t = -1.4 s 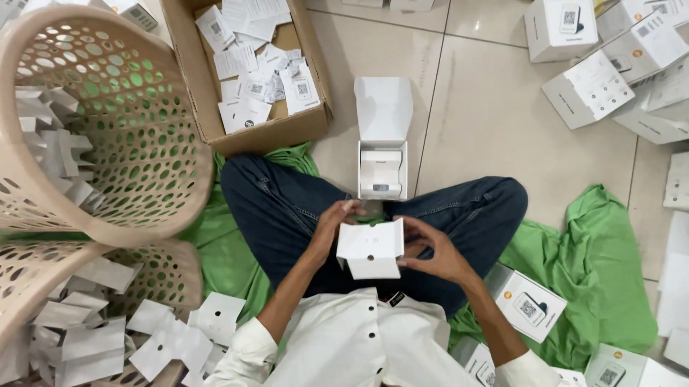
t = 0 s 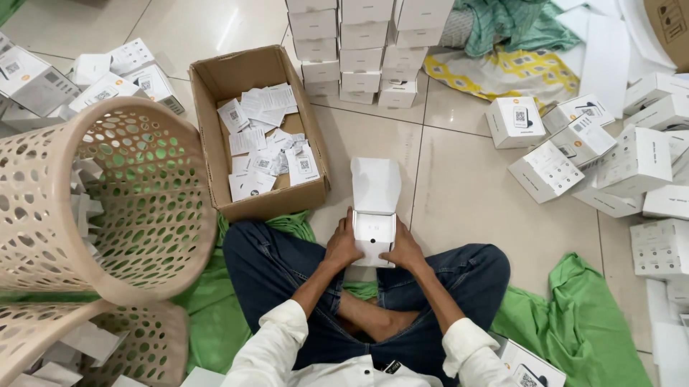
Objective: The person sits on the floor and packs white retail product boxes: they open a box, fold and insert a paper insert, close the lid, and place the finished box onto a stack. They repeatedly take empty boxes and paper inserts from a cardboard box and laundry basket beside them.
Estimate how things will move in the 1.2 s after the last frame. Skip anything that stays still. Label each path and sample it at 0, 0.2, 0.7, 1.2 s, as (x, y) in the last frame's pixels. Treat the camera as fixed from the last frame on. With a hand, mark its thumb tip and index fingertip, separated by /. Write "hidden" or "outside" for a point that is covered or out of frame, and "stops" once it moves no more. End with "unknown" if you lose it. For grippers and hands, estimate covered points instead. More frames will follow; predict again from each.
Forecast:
left hand: (363, 259)/(348, 209) (358, 257)/(348, 220) (361, 247)/(347, 221) (366, 200)/(349, 180)
right hand: (380, 260)/(394, 213) (379, 258)/(394, 211) (380, 249)/(390, 214) (387, 195)/(396, 182)

